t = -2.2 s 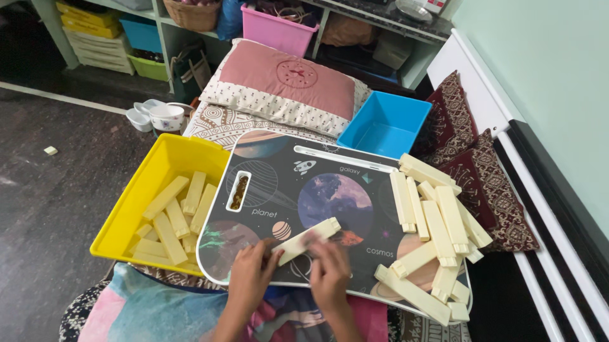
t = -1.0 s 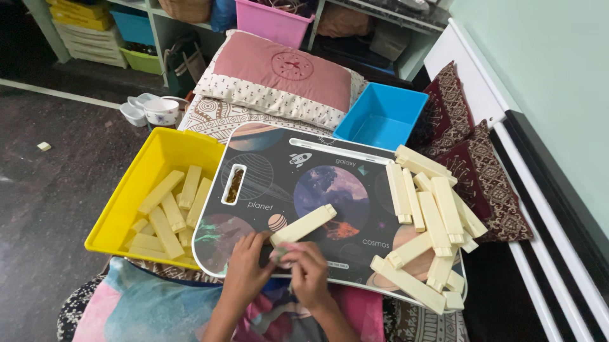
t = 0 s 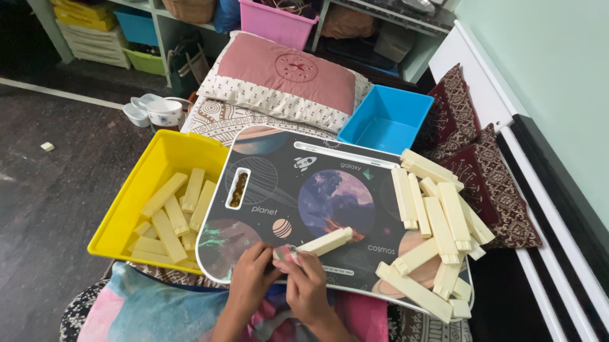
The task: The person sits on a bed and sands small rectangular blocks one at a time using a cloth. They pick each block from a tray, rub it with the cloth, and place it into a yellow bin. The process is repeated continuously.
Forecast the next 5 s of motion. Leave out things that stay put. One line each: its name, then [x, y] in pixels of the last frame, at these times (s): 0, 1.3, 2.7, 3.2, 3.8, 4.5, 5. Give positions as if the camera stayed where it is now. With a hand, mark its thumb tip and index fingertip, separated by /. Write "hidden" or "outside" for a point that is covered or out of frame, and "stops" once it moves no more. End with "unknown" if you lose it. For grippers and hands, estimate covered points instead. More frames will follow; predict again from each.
small pink checked cloth: [285, 255] [334, 224] [329, 225] [327, 225] [274, 253] [294, 236] [295, 234]
left hand: [283, 267]/[277, 252] [285, 262]/[278, 240] [282, 260]/[277, 238] [282, 261]/[278, 238] [267, 267]/[263, 225] [281, 261]/[275, 239] [280, 262]/[276, 239]
right hand: [293, 271]/[278, 259] [325, 247]/[326, 221] [322, 250]/[322, 223] [322, 251]/[319, 225] [282, 273]/[272, 263] [296, 262]/[287, 237] [297, 261]/[287, 236]

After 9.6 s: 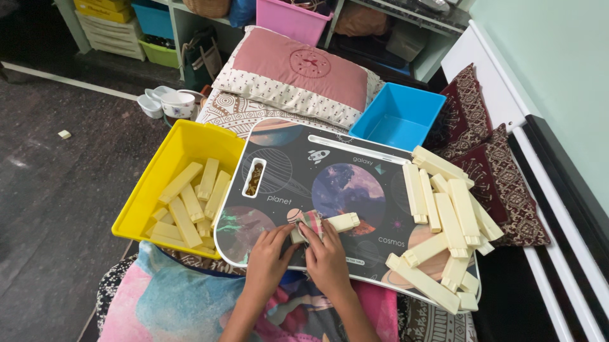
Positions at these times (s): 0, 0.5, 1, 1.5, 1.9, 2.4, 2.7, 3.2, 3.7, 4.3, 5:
small pink checked cloth: [311, 222] [312, 223] [311, 223] [312, 224] [312, 222] [309, 220] [309, 220] [301, 226] [355, 217] [290, 238] [349, 217]
left hand: [296, 246]/[291, 226] [297, 246]/[292, 225] [297, 246]/[292, 225] [298, 246]/[293, 227] [297, 246]/[293, 225] [296, 243]/[290, 223] [294, 242]/[289, 223] [293, 246]/[288, 224] [297, 250]/[291, 229] [284, 246]/[278, 222] [297, 245]/[289, 227]
right hand: [311, 247]/[303, 222] [311, 247]/[303, 223] [311, 247]/[303, 223] [311, 248]/[303, 224] [311, 246]/[303, 222] [310, 245]/[301, 220] [310, 245]/[300, 220] [310, 250]/[296, 230] [349, 244]/[347, 212] [297, 258]/[286, 244] [343, 241]/[343, 214]

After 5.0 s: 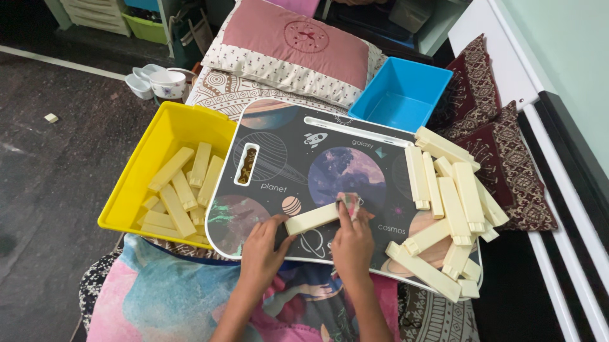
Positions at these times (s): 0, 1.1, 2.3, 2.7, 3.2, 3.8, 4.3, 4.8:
small pink checked cloth: [348, 204] [327, 210] [335, 207] [293, 224] [330, 205] [348, 205] [357, 200] [349, 201]
right hand: [343, 230]/[342, 201] [324, 234]/[320, 210] [335, 233]/[328, 206] [296, 245]/[287, 229] [329, 230]/[320, 200] [350, 232]/[340, 204] [347, 227]/[350, 193] [346, 227]/[340, 199]

